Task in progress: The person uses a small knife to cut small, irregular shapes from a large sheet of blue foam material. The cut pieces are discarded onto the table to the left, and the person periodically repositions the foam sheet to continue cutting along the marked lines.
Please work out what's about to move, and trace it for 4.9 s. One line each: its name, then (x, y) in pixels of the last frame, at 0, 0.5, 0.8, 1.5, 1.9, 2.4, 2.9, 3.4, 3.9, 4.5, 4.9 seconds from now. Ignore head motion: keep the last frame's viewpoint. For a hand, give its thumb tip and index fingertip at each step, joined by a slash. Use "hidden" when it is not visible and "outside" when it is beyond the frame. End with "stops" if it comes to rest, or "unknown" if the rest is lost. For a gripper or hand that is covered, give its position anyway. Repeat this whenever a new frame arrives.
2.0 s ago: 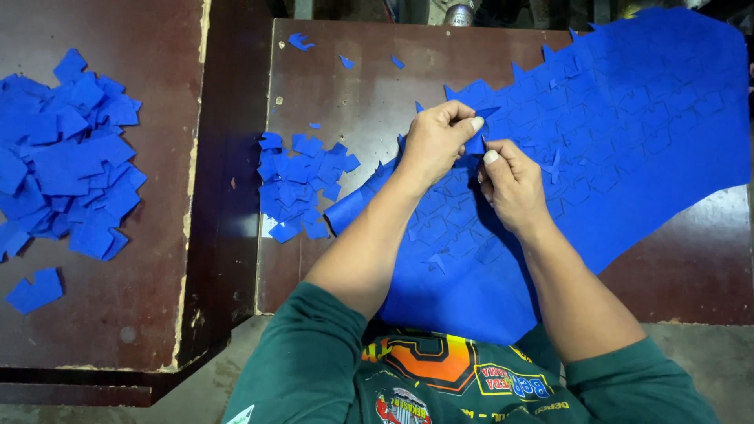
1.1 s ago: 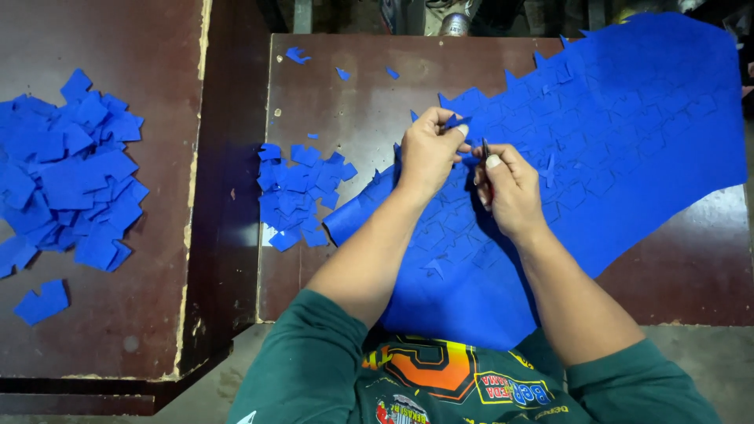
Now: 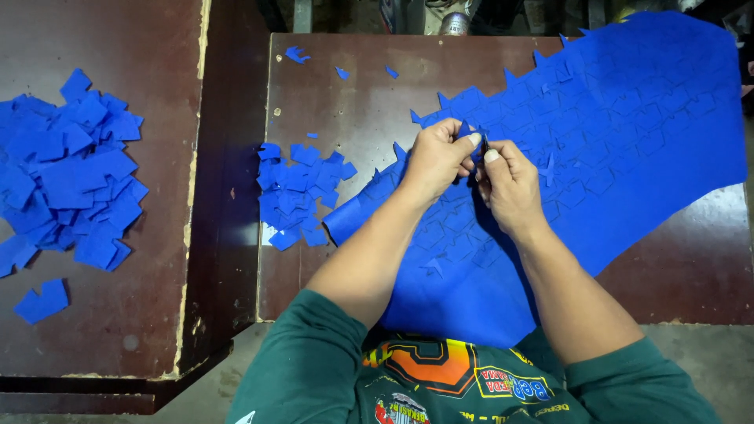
red-handled thread snips: (485, 160) (487, 160) (486, 160) (487, 161) (500, 167) (508, 157) (497, 172) (482, 169) stops
left hand: (475, 138)/(477, 137) (481, 140)/(482, 141) (480, 141)/(482, 142) (480, 141)/(481, 142) (464, 135)/(477, 124) (471, 143)/(479, 120) (468, 137)/(470, 134) (467, 132)/(468, 131) (465, 130)/(469, 131) (471, 135)/(475, 135) (475, 138)/(477, 140)
right hand: (492, 153)/(477, 153) (494, 151)/(479, 151) (493, 150)/(479, 152) (493, 151)/(479, 153) (507, 147)/(492, 143) (487, 155)/(494, 143) (506, 151)/(489, 140) (489, 154)/(470, 158) stops

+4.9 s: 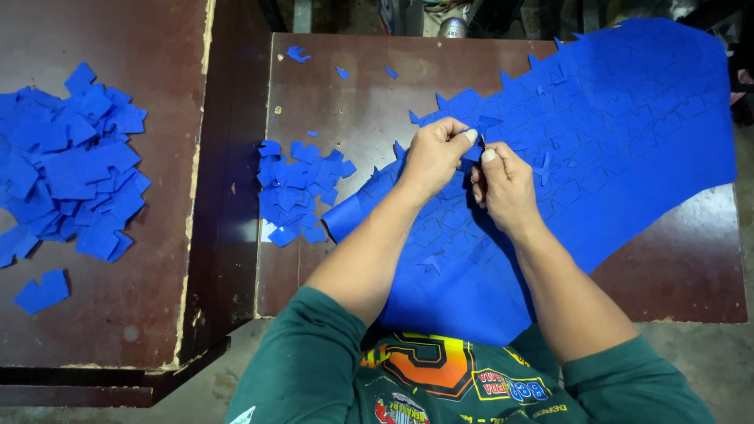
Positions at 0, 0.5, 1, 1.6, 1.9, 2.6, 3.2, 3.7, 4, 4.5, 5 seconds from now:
large blue foam sheet: (545, 175) (546, 175) (546, 175) (547, 175) (546, 174) (548, 184) (548, 184) (557, 187) (555, 188) (558, 193) (562, 194)
red-handled thread snips: (483, 164) (484, 164) (485, 163) (487, 162) (486, 161) (501, 171) (498, 164) (574, 146) (577, 161) (599, 161) (581, 160)
small notched blue foam piece: (472, 151) (473, 152) (473, 152) (474, 155) (473, 155) (458, 126) (362, 120) (335, 140) stops
left hand: (472, 137)/(475, 140) (473, 139)/(475, 142) (473, 141)/(475, 144) (472, 146)/(475, 147) (475, 146)/(476, 147) (461, 136)/(461, 111) (362, 122)/(362, 108) (434, 204)/(430, 179) (473, 223)/(480, 185) (556, 226)/(560, 181) (483, 187)/(484, 150)
right hand: (487, 150)/(469, 159) (490, 150)/(472, 157) (490, 149)/(473, 159) (491, 150)/(474, 158) (492, 150)/(476, 156) (516, 142)/(498, 132) (504, 149)/(490, 142) (559, 142)/(561, 133) (564, 166)/(580, 151) (582, 165)/(592, 145) (575, 165)/(585, 150)

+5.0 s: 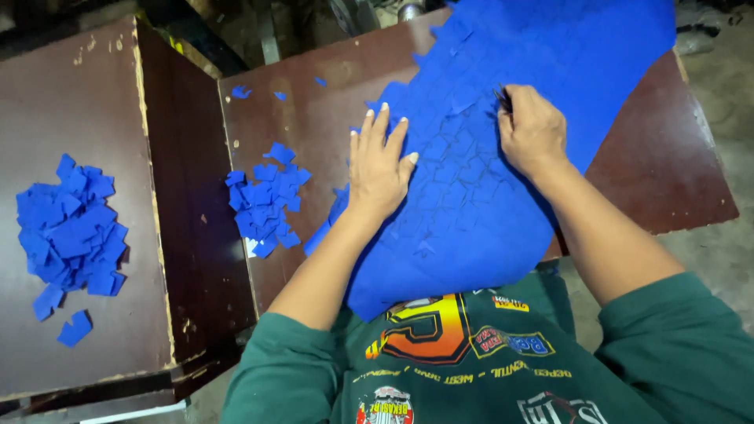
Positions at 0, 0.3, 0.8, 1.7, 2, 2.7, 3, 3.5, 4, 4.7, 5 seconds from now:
large blue foam sheet: (489, 141) (482, 149) (477, 155) (499, 161) (496, 162) (512, 164) (514, 163) (515, 163) (536, 155) (512, 142) (516, 144)
red-handled thread snips: (507, 104) (506, 94) (533, 124) (526, 181) (540, 156) (571, 144) (567, 143) (571, 141) (619, 140) (652, 138) (656, 137)
left hand: (415, 156)/(404, 123) (407, 208)/(384, 170) (405, 204)/(387, 170) (451, 188)/(434, 148) (447, 198)/(431, 157) (451, 207)/(440, 156) (453, 207)/(440, 156) (451, 206)/(440, 155) (479, 192)/(470, 136) (485, 182)/(461, 153) (428, 128)/(401, 107)
right hand: (504, 110)/(506, 93) (507, 107)/(509, 85) (537, 131)/(538, 118) (528, 183)/(527, 167) (543, 157)/(539, 148) (580, 138)/(583, 144) (572, 145)/(571, 138) (575, 152)/(572, 135) (622, 147)/(621, 135) (664, 139)/(667, 139) (667, 141)/(673, 145)

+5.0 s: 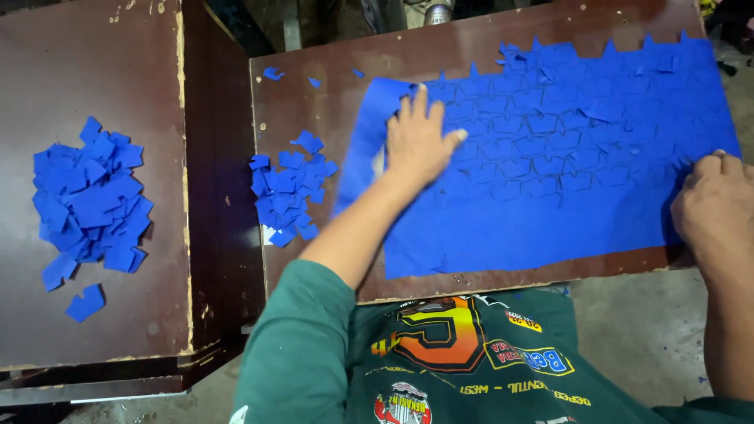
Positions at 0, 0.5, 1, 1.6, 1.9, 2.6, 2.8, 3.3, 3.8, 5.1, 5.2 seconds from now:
large blue foam sheet: (548, 159) (550, 153) (529, 120) (518, 142) (485, 155) (451, 157) (446, 158) (442, 156) (451, 149) (459, 144) (462, 144)
red-handled thread snips: (688, 168) (691, 177) (627, 161) (541, 139) (528, 163) (516, 176) (516, 175) (522, 165) (525, 166) (504, 184) (505, 187)
left hand: (462, 133)/(437, 109) (432, 90)/(426, 71) (355, 131)/(314, 102) (470, 176)/(444, 143) (448, 169)/(435, 126) (398, 184)/(405, 160) (387, 212)/(392, 194) (408, 240)/(402, 216) (414, 255)/(410, 229) (433, 226)/(444, 233) (439, 221)/(453, 242)
right hand: (699, 174)/(704, 178) (698, 196)/(701, 187) (681, 191)/(678, 181) (549, 144)/(544, 131) (534, 159)/(530, 137) (525, 177)/(517, 151) (523, 175)/(518, 150) (528, 174)/(524, 142) (531, 170)/(528, 141) (516, 181)/(513, 182) (519, 180)/(512, 185)

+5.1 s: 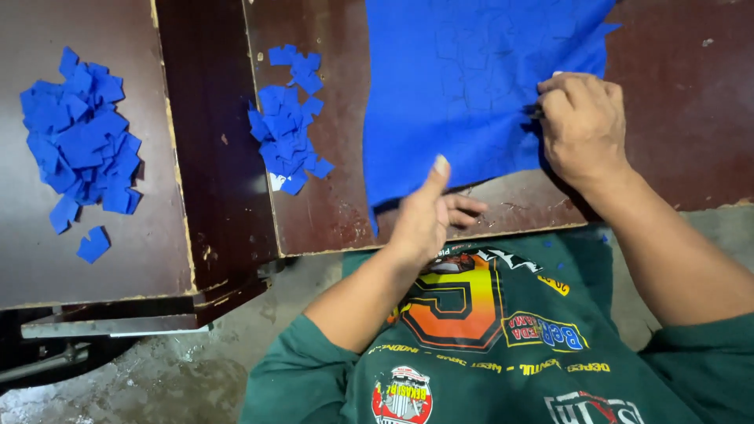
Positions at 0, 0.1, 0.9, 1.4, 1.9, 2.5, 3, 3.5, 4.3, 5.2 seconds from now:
large blue foam sheet: (483, 65) (486, 64) (490, 40) (491, 34) (489, 23) (487, 28) (488, 30) (488, 34) stops
red-handled thread snips: (536, 112) (536, 116) (534, 180) (507, 190) (502, 183) stops
left hand: (449, 166)/(464, 174) (456, 159)/(473, 183) (456, 127)/(484, 149) (467, 130)/(481, 152) (468, 121)/(479, 147) (465, 121)/(481, 155) (468, 122)/(483, 156) (468, 121)/(483, 155) (474, 129)/(483, 162) (476, 133)/(484, 167)
right hand: (552, 107)/(547, 110) (555, 106)/(546, 113) (544, 156)/(517, 146) (507, 159)/(482, 158) (500, 150)/(479, 156) (497, 150)/(481, 159) (499, 149)/(482, 160) stops

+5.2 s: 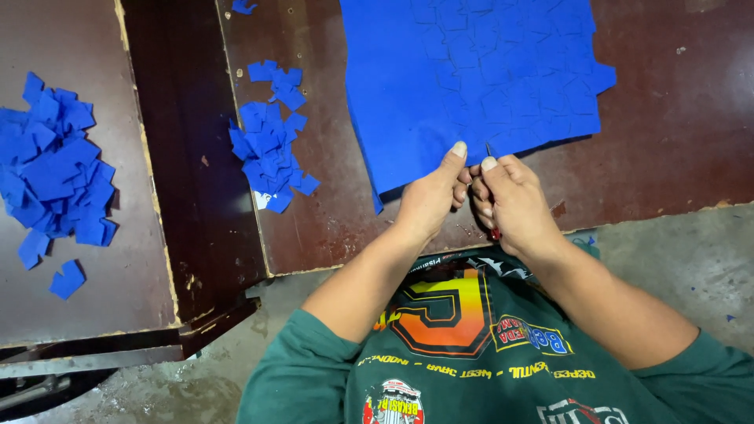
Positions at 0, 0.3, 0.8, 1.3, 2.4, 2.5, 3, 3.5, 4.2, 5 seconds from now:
large blue foam sheet: (471, 53) (470, 52) (467, 52) (473, 52) (476, 59) (476, 62) (476, 32) (472, 31) (470, 38) (475, 42)
red-handled thread snips: (491, 191) (492, 192) (503, 200) (513, 184) (511, 222) (499, 221) (492, 195) (487, 187) (483, 189) (481, 186)
left hand: (461, 147)/(470, 180) (461, 148)/(470, 180) (458, 147)/(468, 181) (440, 149)/(457, 182) (447, 161)/(462, 186) (447, 161)/(464, 186) (448, 131)/(469, 154) (447, 131)/(459, 176) (447, 134)/(461, 181) (452, 141)/(465, 165)
right hand: (486, 162)/(473, 171) (485, 162)/(471, 172) (503, 163)/(484, 169) (505, 145)/(505, 154) (505, 190)/(482, 188) (495, 192)/(471, 192) (492, 168)/(472, 172) (486, 161)/(466, 166) (480, 161)/(465, 166) (480, 161)/(464, 166)

